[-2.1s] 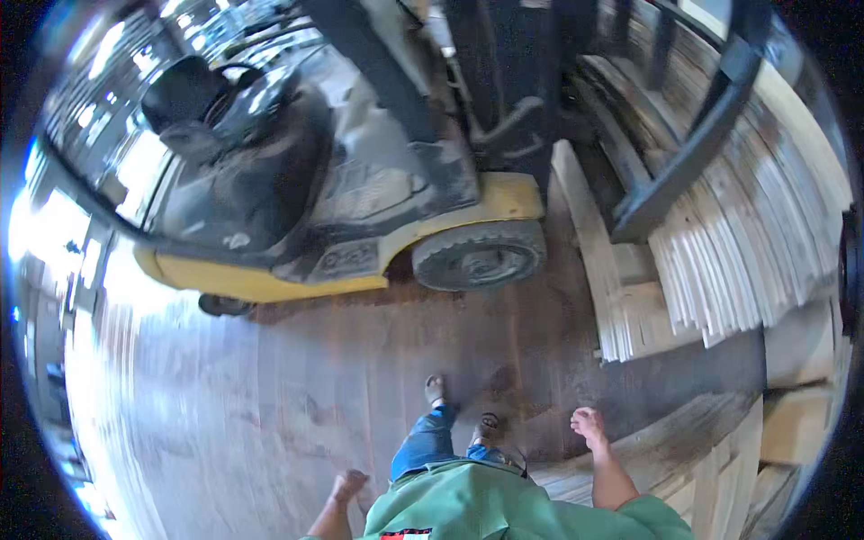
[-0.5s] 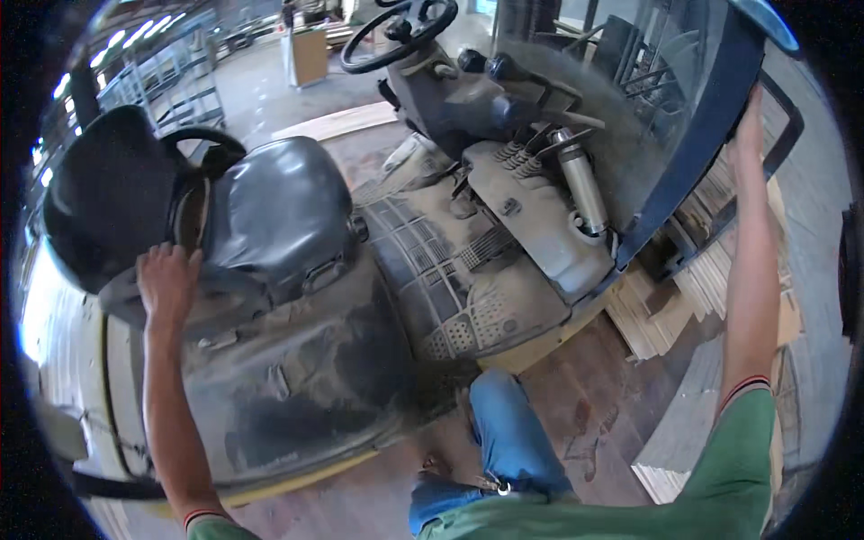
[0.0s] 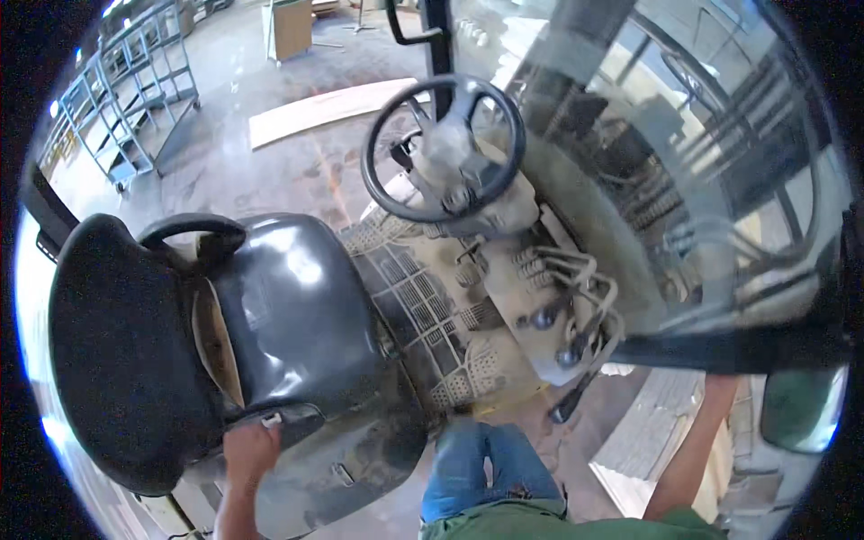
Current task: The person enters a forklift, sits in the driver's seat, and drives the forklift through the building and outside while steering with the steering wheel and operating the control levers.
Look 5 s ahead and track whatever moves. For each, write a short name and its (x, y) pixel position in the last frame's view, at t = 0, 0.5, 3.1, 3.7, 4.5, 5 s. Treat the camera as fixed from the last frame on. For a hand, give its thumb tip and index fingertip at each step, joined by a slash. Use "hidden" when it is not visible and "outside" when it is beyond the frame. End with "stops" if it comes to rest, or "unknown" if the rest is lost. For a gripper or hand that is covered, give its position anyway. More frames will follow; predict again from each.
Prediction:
left hand: (272, 427)/(262, 442) (388, 321)/(372, 340) (310, 309)/(306, 305) (298, 322)/(295, 316) (314, 284)/(313, 283) (404, 193)/(405, 190)
right hand: (740, 351)/(738, 337) (729, 375)/(723, 361) (540, 367)/(539, 361) (494, 469)/(488, 452) (512, 502)/(502, 487) (528, 360)/(520, 331)

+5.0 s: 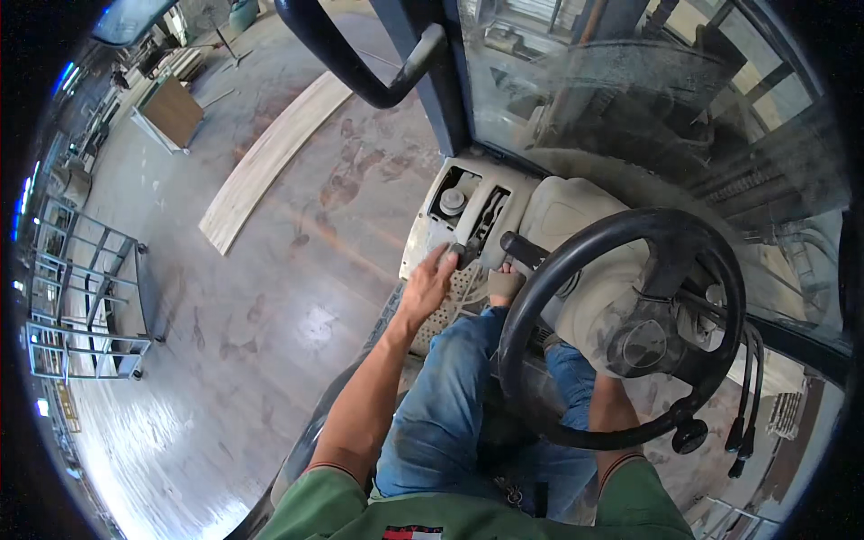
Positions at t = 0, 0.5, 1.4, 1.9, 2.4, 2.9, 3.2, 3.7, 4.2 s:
parking brake lever: (459, 252) (492, 169) (511, 169) stops
short black direction lever: (521, 248) (521, 248) (521, 248) (521, 248) (521, 248) (500, 252) (501, 248) (508, 265) (517, 284)
left hand: (454, 252)/(444, 237) (489, 186)/(484, 182) (490, 355)/(484, 337) (473, 350)/(471, 337) (468, 343)/(464, 329) (477, 256)/(483, 247) (470, 254)/(470, 233) (560, 310)/(564, 226) (576, 308)/(580, 228)
right hand: (633, 327)/(617, 304) (618, 320)/(606, 305) (615, 320)/(612, 306) (607, 312)/(608, 292) (595, 318)/(601, 296) (585, 320)/(596, 299) (585, 317)/(596, 297) (578, 316)/(587, 296) (579, 316)/(584, 297)

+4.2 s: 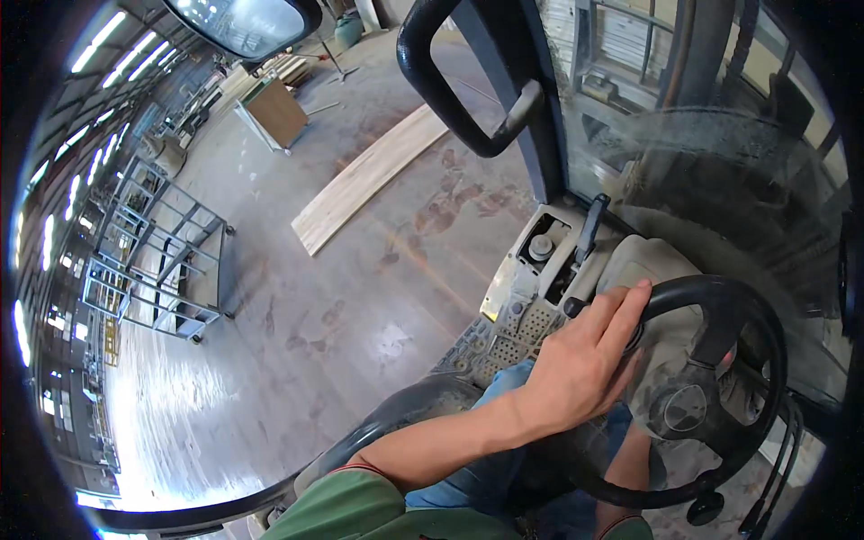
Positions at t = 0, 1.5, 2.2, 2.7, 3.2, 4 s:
black steering wheel: (666, 391) (718, 372) (725, 371) (722, 370) (710, 368) (642, 281)
left hand: (632, 355)/(644, 278) (691, 324)/(708, 259) (696, 324)/(712, 257) (694, 321)/(709, 259) (673, 320)/(689, 260) (544, 216)/(562, 168)

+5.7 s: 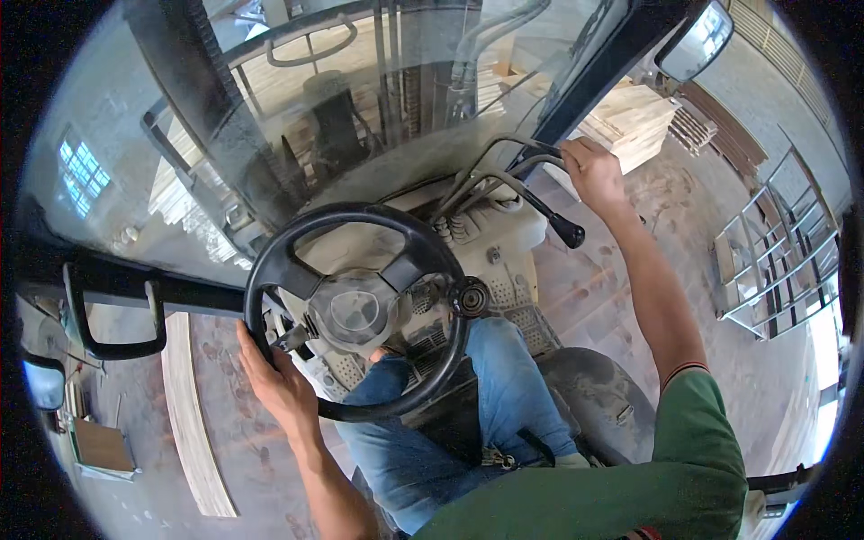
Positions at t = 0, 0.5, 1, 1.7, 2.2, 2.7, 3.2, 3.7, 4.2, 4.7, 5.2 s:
black steering wheel: (355, 312) (362, 311) (359, 314) (378, 312) (382, 307) (390, 302) (394, 296) (396, 297) (400, 299) (397, 298) (400, 307)
short black direction lever: (289, 340) (289, 340) (289, 340) (289, 340) (285, 372) (285, 398) stops
first black-knobbed hydraulic lever: (567, 231) (567, 231) (567, 231) (567, 231) (567, 231) (567, 231) (573, 233) (577, 267) (580, 262) (583, 256) (578, 215)
second black-knobbed hydraulic lever: (575, 162) (582, 165) (578, 167) (597, 196) (602, 202) (602, 208) (610, 244) stops
left hand: (273, 356)/(239, 321) (281, 351)/(245, 318) (283, 357)/(245, 323) (264, 333)/(260, 317) (271, 341)/(270, 334) (302, 309)/(277, 285) (302, 305)/(280, 283) (305, 305)/(281, 282) (308, 306)/(285, 281) (305, 306)/(281, 283) (309, 321)/(281, 294)
right hand: (565, 153)/(562, 146) (571, 156)/(569, 149) (569, 157)/(566, 150) (590, 178)/(587, 172) (593, 185)/(591, 177) (596, 187)/(593, 181) (575, 233)/(574, 209) (577, 261)/(573, 234) unknown

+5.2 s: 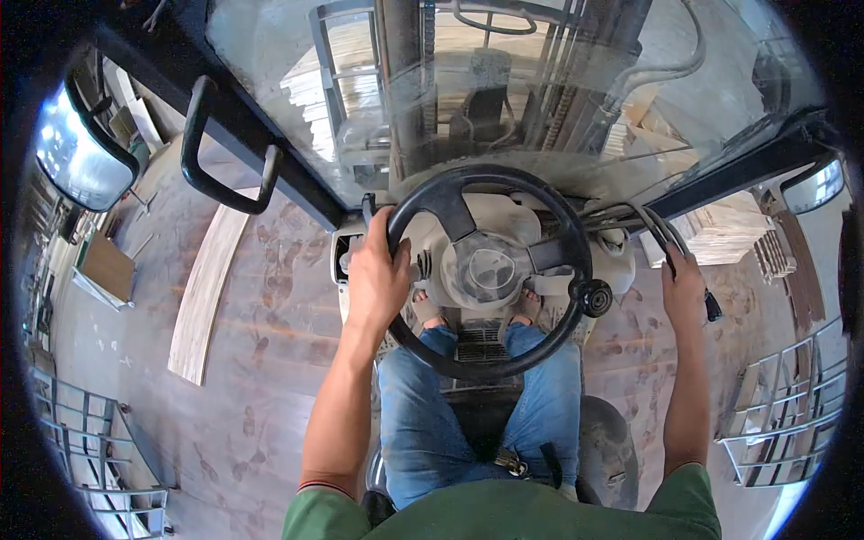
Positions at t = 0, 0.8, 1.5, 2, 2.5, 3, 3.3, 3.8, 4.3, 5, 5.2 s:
black steering wheel: (486, 273) (480, 274) (492, 281) (486, 281) (488, 284) (498, 264) (505, 264) (508, 283) (503, 279) (501, 276) (498, 267)
short black direction lever: (373, 290) (373, 290) (373, 290) (373, 290) (373, 290) (373, 290) (373, 290) (398, 262) (374, 268) stops
first black-knobbed hydraulic lever: (671, 265) (674, 243) (687, 254) (682, 250) (683, 253) (679, 239) (686, 244) (681, 301) (672, 302) (673, 301) (670, 293)
left hand: (404, 244)/(391, 208) (581, 314)/(605, 267) (418, 241)/(411, 241) (408, 321)/(405, 316) (412, 322)/(407, 318) (434, 303)/(426, 302) (440, 311)/(428, 294) (376, 215)/(397, 223) (445, 293)/(440, 307) (437, 286)/(432, 305) (435, 280)/(431, 298)
right hand: (670, 264)/(673, 244) (672, 246)/(673, 225) (681, 252)/(680, 230) (678, 253)/(677, 230) (681, 254)/(680, 233) (676, 241)/(676, 221) (681, 250)/(681, 228) (676, 297)/(679, 277) (666, 304)/(669, 284) (665, 300)/(668, 282) (662, 293)/(666, 275)

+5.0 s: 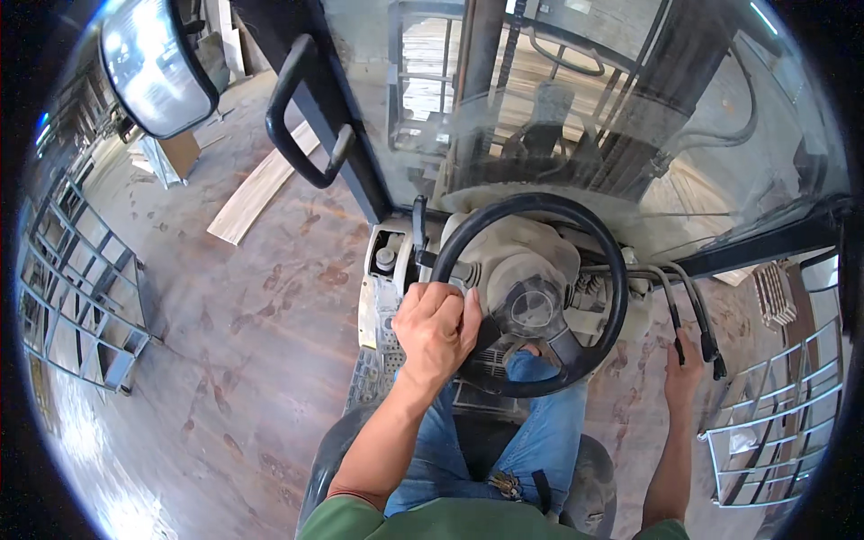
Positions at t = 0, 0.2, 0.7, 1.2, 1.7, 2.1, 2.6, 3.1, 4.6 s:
black steering wheel: (528, 296) (527, 287) (526, 298) (527, 284) (524, 292) (520, 292) (531, 290) (526, 279) (486, 276)
first black-knobbed hydraulic lever: (679, 351) (678, 343) (672, 348) (673, 339) (687, 342) (687, 342) (687, 342) (688, 322) (655, 316)
second black-knobbed hydraulic lever: (709, 347) (709, 347) (709, 347) (709, 347) (709, 347) (722, 288) (714, 332) stops
third black-tipped hydraulic lever: (720, 367) (720, 367) (720, 367) (720, 367) (715, 368) (715, 363) (715, 354) (715, 343) (715, 343)
left hand: (471, 291)/(463, 308) (470, 285)/(463, 301) (473, 295)/(464, 311) (474, 292)/(466, 307) (465, 297)/(457, 313) (458, 300)/(451, 315) (471, 301)/(461, 316) (470, 288)/(461, 303) (420, 287)/(418, 301)
right hand: (672, 349)/(678, 333) (671, 342)/(677, 326) (666, 347)/(672, 330) (667, 340)/(673, 323) (709, 356)/(720, 334) (712, 292)/(720, 280) (705, 331)/(717, 311) (674, 340)/(683, 314) (673, 354)/(683, 327)

